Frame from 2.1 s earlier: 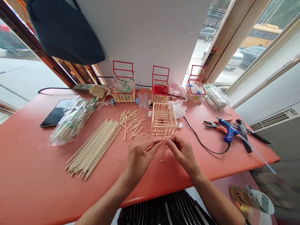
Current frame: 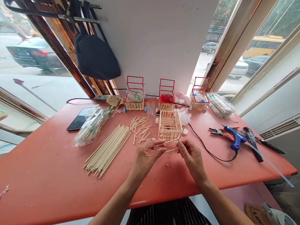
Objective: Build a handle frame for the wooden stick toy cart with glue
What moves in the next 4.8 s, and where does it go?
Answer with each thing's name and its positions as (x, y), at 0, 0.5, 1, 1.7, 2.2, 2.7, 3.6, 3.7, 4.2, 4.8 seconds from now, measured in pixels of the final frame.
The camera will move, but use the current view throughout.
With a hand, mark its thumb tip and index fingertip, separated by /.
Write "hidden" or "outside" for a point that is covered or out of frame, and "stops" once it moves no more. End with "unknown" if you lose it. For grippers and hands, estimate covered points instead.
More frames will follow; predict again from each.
left hand: (166, 148)/(166, 141) (170, 141)/(172, 139) (170, 142)/(172, 140) (169, 144)/(172, 144) stops

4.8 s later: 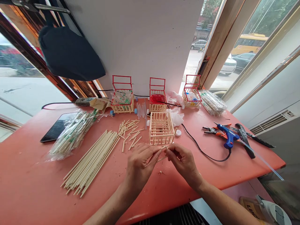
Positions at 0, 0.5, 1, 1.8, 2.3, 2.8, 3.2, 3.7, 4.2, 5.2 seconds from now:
rectangular wooden stick handle frame: (162, 154) (162, 154) (162, 154) (161, 154) (161, 155) (163, 147) (165, 146) (163, 146) (165, 144) (166, 127)
left hand: (160, 150)/(163, 150) (160, 151)/(163, 150) (160, 151)/(163, 151) (162, 151)/(163, 152) (162, 151)/(162, 153) (149, 142)/(156, 140) (154, 145)/(156, 146) (152, 143)/(155, 148) (156, 148)/(157, 144) (150, 129)/(154, 130)
right hand: (166, 150)/(166, 155) (166, 150)/(166, 156) (166, 150)/(166, 155) (166, 151)/(164, 156) (165, 151)/(164, 157) (175, 142)/(174, 149) (176, 141)/(174, 147) (174, 142)/(171, 149) (176, 142)/(174, 147) (178, 127)/(176, 127)

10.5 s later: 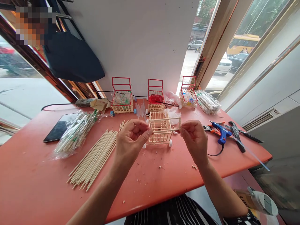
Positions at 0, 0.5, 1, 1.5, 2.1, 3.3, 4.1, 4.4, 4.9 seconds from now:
rectangular wooden stick handle frame: (165, 125) (163, 126) (162, 127) (161, 128) (163, 125) (160, 125) (158, 146) stops
left hand: (152, 130)/(147, 128) (149, 131)/(151, 128) (149, 128)/(153, 127) (149, 129)/(153, 126) (147, 127)/(150, 128) (145, 126)/(148, 126) (144, 147)/(142, 144) (146, 148)/(139, 146) (147, 149)/(144, 145)
right hand: (180, 129)/(182, 127) (176, 127)/(175, 127) (177, 127)/(175, 126) (176, 126)/(174, 125) (181, 124)/(177, 122) (176, 125)/(173, 126) (175, 146)/(169, 144) (173, 146)/(174, 142) (170, 143)/(169, 145)

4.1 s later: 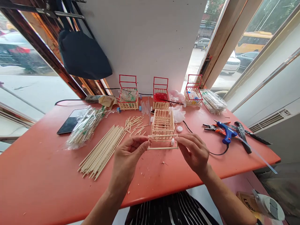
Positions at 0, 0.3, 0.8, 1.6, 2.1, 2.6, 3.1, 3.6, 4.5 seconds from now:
left hand: (150, 141)/(147, 139) (150, 143)/(144, 141) (151, 144)/(149, 140) (153, 143)/(150, 139) (152, 143)/(151, 142) (153, 145)/(152, 144) (154, 145)/(153, 144) (155, 146)/(153, 140) (155, 146)/(153, 144)
right hand: (180, 143)/(174, 139) (177, 143)/(178, 139) (174, 140)/(173, 141) stops

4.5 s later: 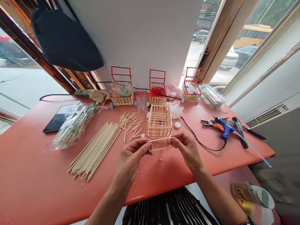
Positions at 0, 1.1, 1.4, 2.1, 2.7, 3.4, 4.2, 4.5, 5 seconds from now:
rectangular wooden stick handle frame: (161, 144) (161, 128) (161, 128) (162, 127) (162, 124) (163, 119) stops
left hand: (152, 144)/(149, 141) (152, 127)/(146, 125) (151, 126)/(147, 124) (152, 124)/(146, 120) (145, 125)/(151, 120) (149, 118)/(154, 116) (149, 119)/(154, 118) (149, 119)/(154, 119) (147, 120)/(151, 116)
right hand: (172, 138)/(171, 140) (175, 124)/(175, 128) (175, 124)/(176, 126) (176, 123)/(177, 122) (175, 119)/(178, 123) (180, 119)/(176, 117) (178, 120)/(174, 120) stops

